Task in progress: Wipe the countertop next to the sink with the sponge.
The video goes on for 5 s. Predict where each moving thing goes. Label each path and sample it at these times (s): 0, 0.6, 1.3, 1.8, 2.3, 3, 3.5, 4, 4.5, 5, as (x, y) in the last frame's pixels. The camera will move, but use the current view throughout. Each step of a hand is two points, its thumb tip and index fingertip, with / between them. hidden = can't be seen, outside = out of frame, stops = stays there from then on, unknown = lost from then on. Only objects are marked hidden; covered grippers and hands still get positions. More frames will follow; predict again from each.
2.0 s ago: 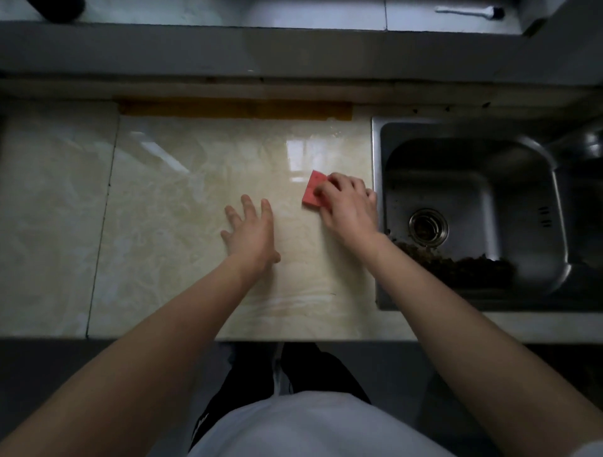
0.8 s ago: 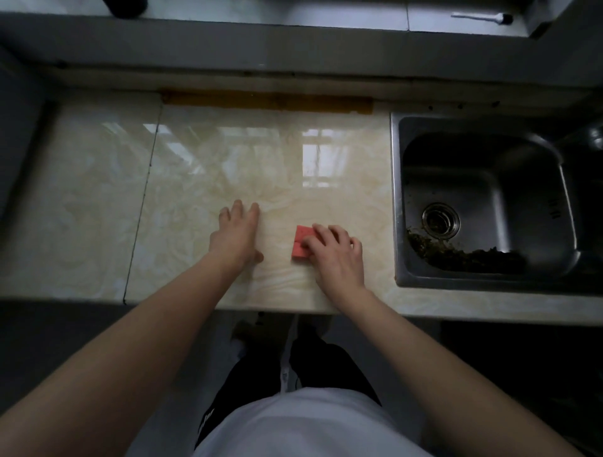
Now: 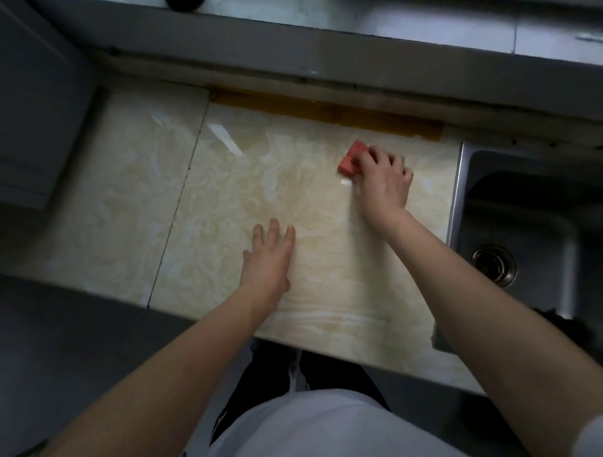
pink-red sponge: (354, 160) (280, 314) (287, 221) (306, 148) (244, 254) (230, 289) (248, 199) (255, 136) (213, 198) (157, 291)
left hand: (282, 283)/(287, 225) (242, 268)/(245, 233) (216, 279)/(206, 228) (212, 278)/(206, 225) (215, 278)/(206, 225) (180, 279)/(174, 233) (173, 289)/(176, 225) (164, 278)/(181, 210) (163, 278)/(176, 210) (122, 274)/(118, 251)
right hand: (357, 174)/(357, 160) (287, 334)/(285, 317) (296, 234)/(292, 220) (311, 162)/(312, 148) (250, 275)/(249, 258) (242, 312)/(231, 293) (260, 216)/(253, 199) (262, 149)/(262, 135) (220, 216)/(220, 201) (166, 304)/(167, 292)

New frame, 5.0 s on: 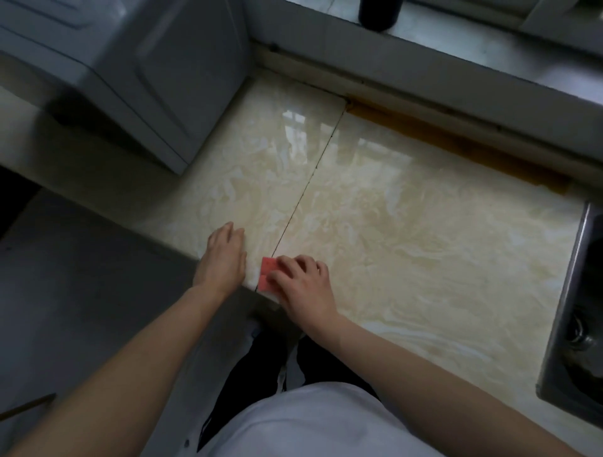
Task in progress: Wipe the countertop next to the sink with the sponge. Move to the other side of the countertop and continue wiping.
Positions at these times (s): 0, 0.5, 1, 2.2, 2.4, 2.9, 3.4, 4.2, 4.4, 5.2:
pink-red sponge: (269, 275) (289, 211) (297, 132) (217, 259) (193, 274) (107, 269) outside outside outside outside
left hand: (242, 251)/(240, 229) (237, 255)/(222, 213) (233, 249)/(222, 212) (172, 265)/(177, 246) (155, 272)/(159, 252) (69, 289)/(63, 266) outside outside outside outside
right hand: (276, 290)/(278, 278) (294, 224)/(294, 212) (299, 142)/(300, 131) (222, 276)/(218, 259) (200, 292)/(194, 273) (118, 290)/(110, 268) outside outside outside outside

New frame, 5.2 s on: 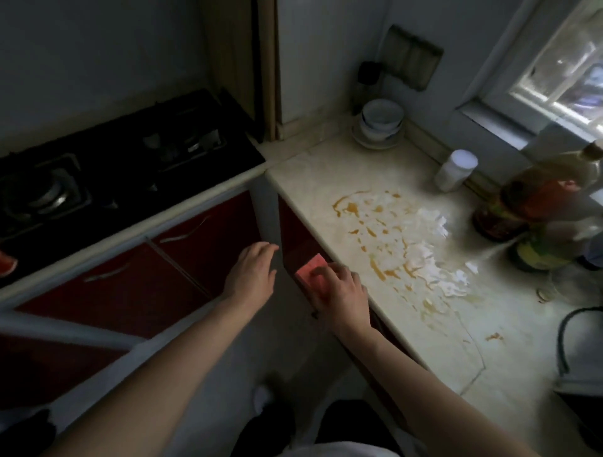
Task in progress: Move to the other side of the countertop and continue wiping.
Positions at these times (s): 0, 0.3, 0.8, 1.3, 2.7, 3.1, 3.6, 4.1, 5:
pink-red sponge: (313, 272) (326, 242) (317, 219) (346, 190) (332, 219) (328, 229) (375, 210) (410, 184) (346, 245)
left hand: (272, 271)/(274, 247) (284, 236)/(289, 217) (297, 203)/(307, 188) (317, 189)/(343, 166) (319, 191)/(341, 176) (339, 208)/(356, 186) (346, 206)/(370, 184) (345, 203)/(372, 185) (340, 232)/(356, 206)
right hand: (312, 289)/(316, 272) (323, 253)/(330, 242) (315, 229)/(320, 223) (348, 199)/(350, 194) (332, 231)/(335, 223) (329, 242)/(332, 233) (376, 219)/(378, 214) (414, 192)/(413, 188) (344, 257)/(349, 250)

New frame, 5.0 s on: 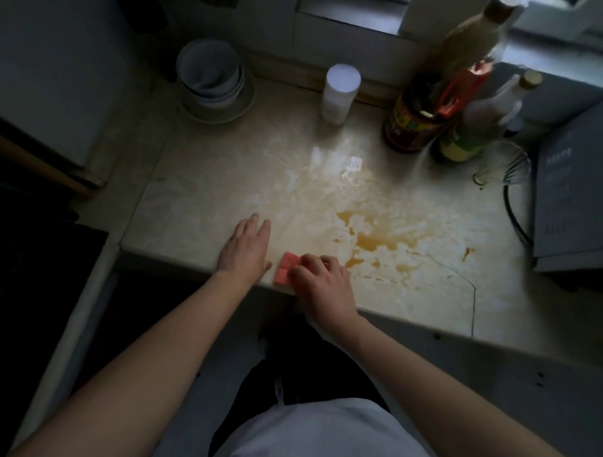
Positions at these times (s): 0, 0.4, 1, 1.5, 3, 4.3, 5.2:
pink-red sponge: (288, 269) (305, 264) (329, 180) (334, 164) (355, 220) (363, 277) (392, 187)
left hand: (271, 259)/(266, 216) (285, 254)/(280, 211) (284, 219)/(300, 183) (282, 225)/(301, 181) (325, 248)/(331, 192) (333, 246)/(349, 222) (333, 258)/(356, 196)
right hand: (296, 286)/(295, 272) (315, 283)/(312, 265) (342, 190)/(335, 179) (342, 178)/(340, 169) (368, 231)/(361, 223) (373, 302)/(368, 282) (406, 198)/(397, 186)

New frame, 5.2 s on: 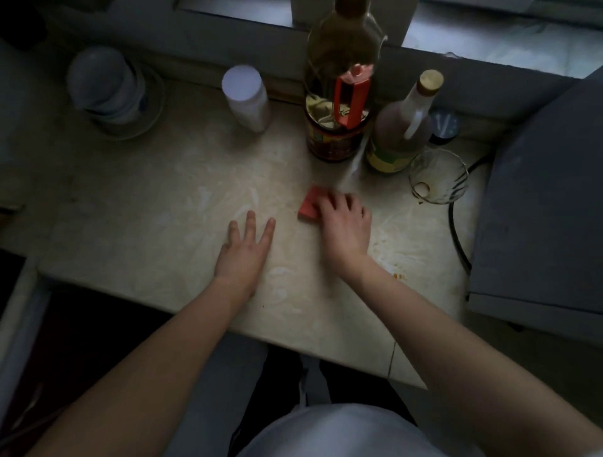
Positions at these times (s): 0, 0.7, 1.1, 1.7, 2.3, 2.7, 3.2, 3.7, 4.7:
pink-red sponge: (314, 204) (311, 269) (310, 322) (331, 294) (356, 207) (354, 228) (340, 334) (357, 315) (385, 231)
left hand: (244, 284)/(268, 216) (248, 266)/(267, 226) (267, 299)/(271, 275) (289, 307)/(293, 255) (305, 280)/(299, 220) (306, 281)/(300, 219) (313, 290)/(315, 256) (331, 310)/(334, 261) (326, 297)/(325, 253)
right hand: (328, 217)/(322, 201) (323, 284)/(319, 272) (324, 340)/(317, 325) (343, 307)/(338, 295) (369, 223)/(363, 205) (360, 245)/(360, 229) (348, 352)/(347, 336) (368, 337)/(363, 318) (389, 250)/(389, 235)

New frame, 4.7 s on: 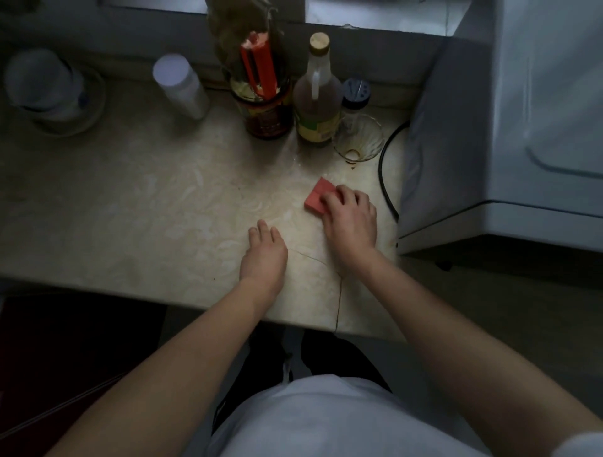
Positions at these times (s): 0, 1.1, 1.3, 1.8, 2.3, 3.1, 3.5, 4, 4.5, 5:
pink-red sponge: (321, 196) (313, 261) (311, 260) (319, 229) (330, 186) (299, 315) (333, 235) (334, 229) (341, 188) (305, 243)
left hand: (274, 265)/(270, 223) (259, 278)/(256, 241) (259, 278)/(256, 242) (262, 267)/(267, 221) (256, 262)/(268, 220) (263, 268)/(265, 228) stops
right hand: (327, 213)/(327, 200) (325, 264)/(331, 239) (314, 284)/(316, 261) (336, 247)/(325, 226) (340, 210)/(335, 183) (312, 338)/(307, 314) (331, 253)/(339, 231) (336, 246)/(344, 221) (335, 205)/(346, 185) (304, 268)/(305, 240)

